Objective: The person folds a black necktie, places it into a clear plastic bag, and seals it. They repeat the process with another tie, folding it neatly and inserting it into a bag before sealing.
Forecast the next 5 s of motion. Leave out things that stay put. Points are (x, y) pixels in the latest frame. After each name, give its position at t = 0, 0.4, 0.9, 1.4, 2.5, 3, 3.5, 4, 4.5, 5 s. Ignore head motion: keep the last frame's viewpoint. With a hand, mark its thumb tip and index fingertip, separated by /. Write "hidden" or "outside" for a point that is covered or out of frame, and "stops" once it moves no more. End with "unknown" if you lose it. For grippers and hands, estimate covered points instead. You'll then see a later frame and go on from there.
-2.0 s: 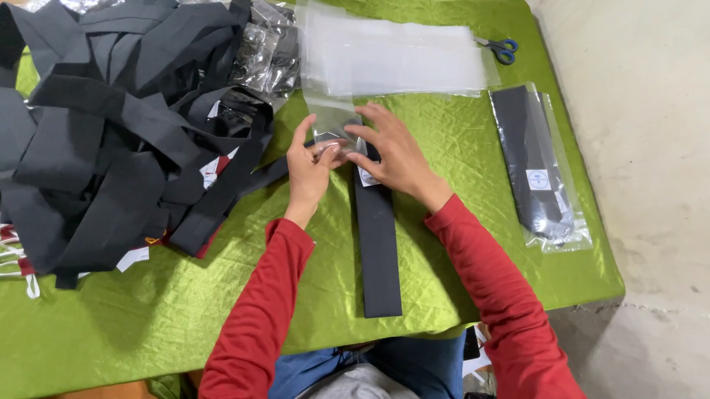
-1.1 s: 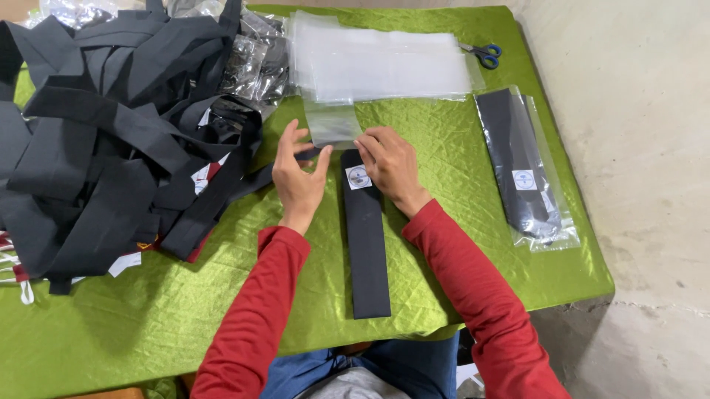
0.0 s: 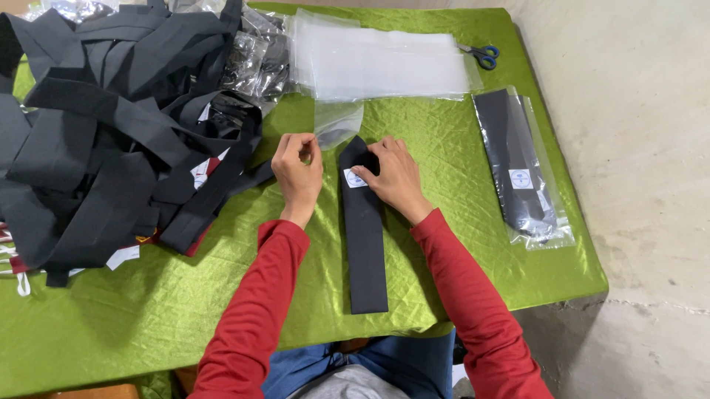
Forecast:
clear plastic bag: (337, 85) (341, 86) (341, 88) (341, 85) (366, 103) (359, 105) (345, 104) (335, 108) (333, 112) (336, 122)
left hand: (309, 141)/(313, 140) (312, 141)/(317, 140) (312, 142)/(315, 141) (310, 142)/(312, 141) (337, 152)/(336, 153) (332, 158)/(335, 151) (338, 166)/(341, 146) (335, 160)/(298, 138) (346, 166)/(340, 138) (348, 173)/(336, 148)
right hand: (355, 172)/(368, 152) (350, 192)/(356, 164) (363, 169)/(382, 151) (354, 178)/(368, 169) (361, 181)/(372, 153) (360, 173)/(371, 141) (363, 169)/(387, 132) (355, 171)/(369, 141) (370, 208)/(389, 164) (362, 321)/(364, 276)

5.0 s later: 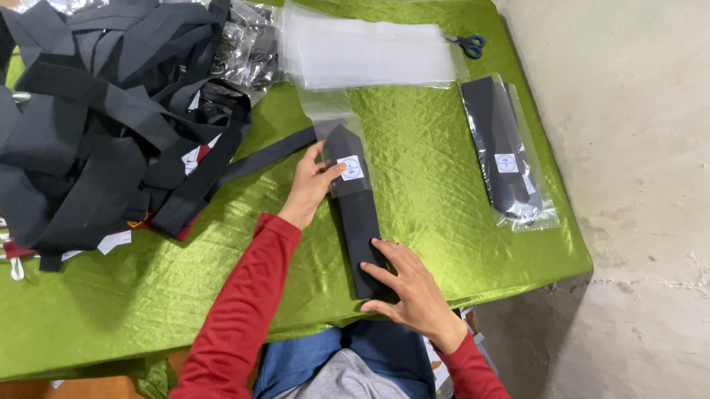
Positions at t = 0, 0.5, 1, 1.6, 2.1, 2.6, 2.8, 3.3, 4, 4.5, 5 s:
folded black necktie with white logo: (357, 213) (354, 182) (353, 177) (351, 182) stops
clear plastic bag: (332, 116) (342, 151) (347, 166) (349, 179) stops
left hand: (344, 165)/(333, 142) (352, 206)/(335, 181) (343, 233)/(341, 203) (339, 250)/(340, 215) (323, 249)/(310, 214) (337, 284)/(347, 255) (351, 286)/(348, 256) (351, 282)/(352, 250) (345, 272)/(349, 244) (345, 275)/(349, 249) (348, 280)/(349, 253)
right hand: (360, 309)/(362, 264) (364, 260)/(378, 230) (365, 259)/(372, 231) (366, 262)/(366, 252) (362, 261)/(371, 268) (347, 258)/(326, 249) (339, 250)/(311, 238) (335, 188)/(312, 172) (332, 122)/(322, 102) (324, 183)/(305, 166) (316, 231)/(293, 209)

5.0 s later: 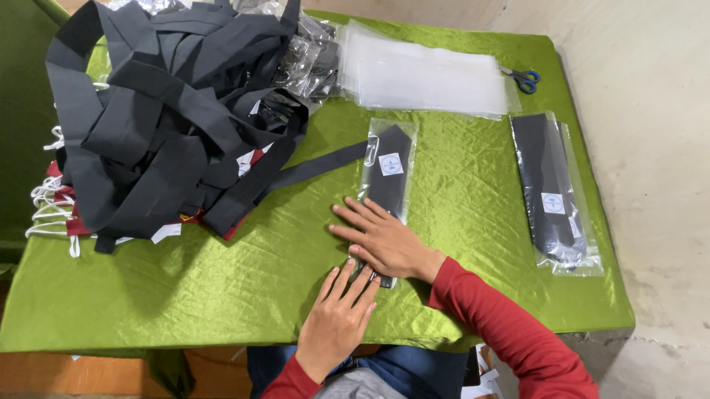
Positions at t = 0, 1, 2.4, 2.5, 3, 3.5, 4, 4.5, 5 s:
folded black necktie with white logo: (385, 203) (385, 203) (389, 185) (397, 184) (391, 178) (394, 181) (399, 183) stops
clear plastic bag: (385, 201) (385, 201) (391, 182) (397, 180) (393, 178) (396, 179) (401, 181) stops
left hand: (374, 304)/(379, 276) (369, 303)/(376, 271) (376, 154)/(372, 125) (376, 157)/(376, 126) (382, 165)/(377, 142) (386, 235)/(371, 200) (380, 260)/(372, 234) (380, 284)/(378, 256) (377, 282)/(380, 258)
right hand: (349, 250)/(328, 224) (398, 128)/(404, 115) (388, 141)/(399, 135) (395, 142)/(401, 130) (414, 140)/(433, 119) (430, 134)/(429, 120) (410, 157)/(407, 149) (372, 251)/(354, 228) (376, 177)/(374, 147)

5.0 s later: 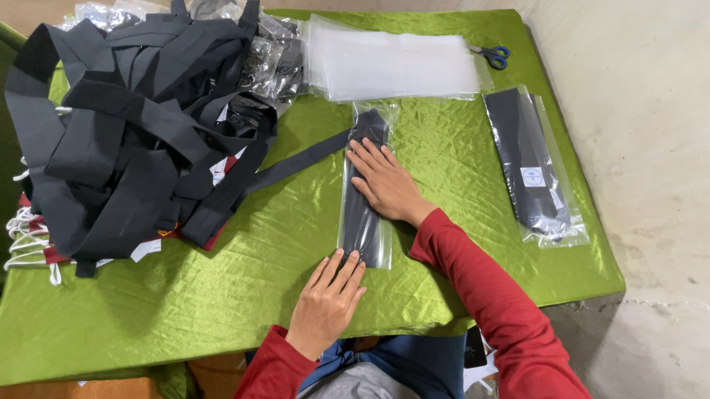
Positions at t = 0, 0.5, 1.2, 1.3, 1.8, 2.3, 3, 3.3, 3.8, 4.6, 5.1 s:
folded black necktie with white logo: (366, 187) (366, 187) (366, 187) (366, 187) (366, 187) (366, 187) (366, 187) (366, 187) (366, 187) (429, 166) (382, 190)
clear plastic bag: (367, 185) (367, 185) (367, 185) (367, 185) (367, 185) (367, 185) (367, 185) (367, 185) (367, 185) (435, 166) (380, 195)
left hand: (363, 288)/(363, 264) (362, 289)/(363, 264) (362, 288)/(361, 268) (358, 288)/(357, 272) (364, 290)/(364, 265) (359, 286)/(362, 265) (371, 232)/(365, 216) (398, 381)/(395, 385) (358, 178)/(341, 166) (371, 152)/(391, 158) (350, 167)/(340, 148)
right hand: (352, 181)/(347, 150) (356, 140)/(359, 113) (335, 245)/(329, 210) (339, 262)/(331, 234) (340, 181)/(342, 148) (353, 138)/(356, 114) (364, 192)/(357, 179) (365, 192)/(359, 181) (381, 187)/(364, 178) (424, 177)/(423, 164) (380, 186)/(406, 139)

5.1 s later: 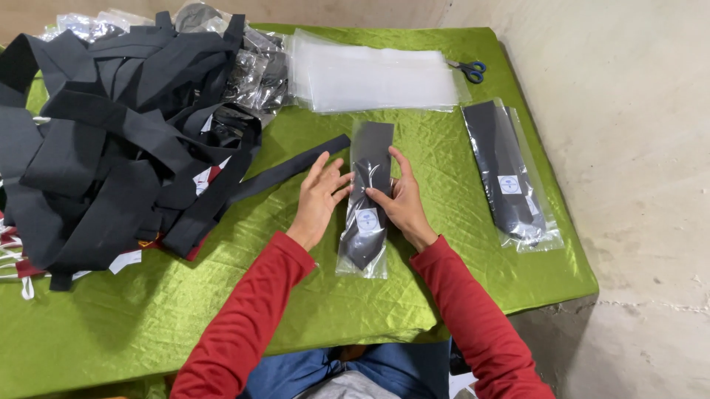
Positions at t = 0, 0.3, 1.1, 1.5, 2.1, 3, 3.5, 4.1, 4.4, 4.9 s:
folded black necktie with white logo: (368, 195) (355, 210) (351, 224) (348, 221) (385, 201) (518, 177) (511, 176) stops
clear plastic bag: (367, 199) (355, 214) (353, 229) (348, 225) (386, 203) (521, 180) (514, 179) stops
long black necktie: (201, 216) (201, 216) (201, 216) (201, 216) (201, 216) (201, 216) (201, 216) (201, 232) (315, 189) (318, 193)
left hand: (338, 173)/(328, 155) (357, 188)/(350, 154) (337, 169)/(340, 167) (326, 162)/(331, 159) (328, 162)/(339, 155) (349, 183)/(353, 185) (318, 188)/(316, 184) (182, 246)/(176, 230) (326, 207)/(321, 185) (246, 127)/(258, 129)
right hand: (367, 192)/(391, 147) (360, 181)/(385, 145) (358, 158)/(360, 171) (350, 161)/(351, 167) (454, 172)/(450, 171) (529, 173)/(531, 154) (494, 177)/(501, 157) (424, 205)/(423, 189) (339, 207)/(320, 188) (371, 203)/(380, 221)

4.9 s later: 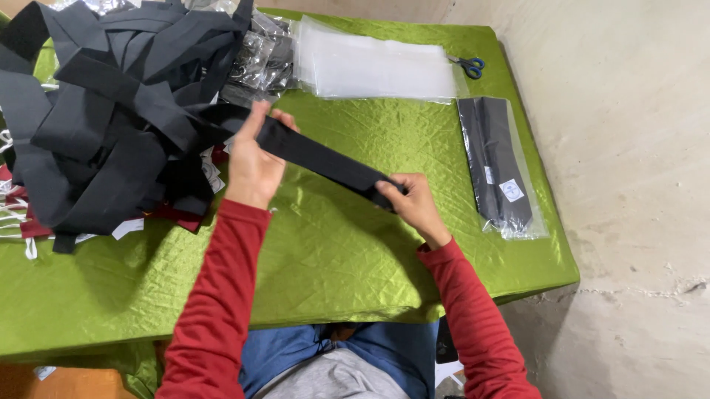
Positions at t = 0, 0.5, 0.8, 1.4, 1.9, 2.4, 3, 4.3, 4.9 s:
long black necktie: (327, 163) (327, 151) (340, 131) (446, 136) (349, 175) (354, 180) (385, 173) (371, 165) (340, 151)
loose black necktie: hidden hidden hidden (242, 163) (242, 163) (242, 163) (211, 108) (184, 93) (184, 93)
left hand: (259, 102)/(270, 105) (290, 117)/(302, 116) (218, 113)/(232, 117) (285, 129)/(290, 151) (285, 133)/(333, 129) (346, 171)/(346, 201) (212, 107)/(210, 108) (362, 181)/(368, 164) (320, 149)/(321, 124)
right hand: (373, 183)/(382, 201) (321, 167)/(326, 165) (406, 143)/(402, 160) (473, 130)/(469, 134) (375, 197)/(368, 192) (342, 211)/(339, 201) (370, 186)/(366, 184) (387, 151)/(387, 139) (363, 186)/(333, 185)

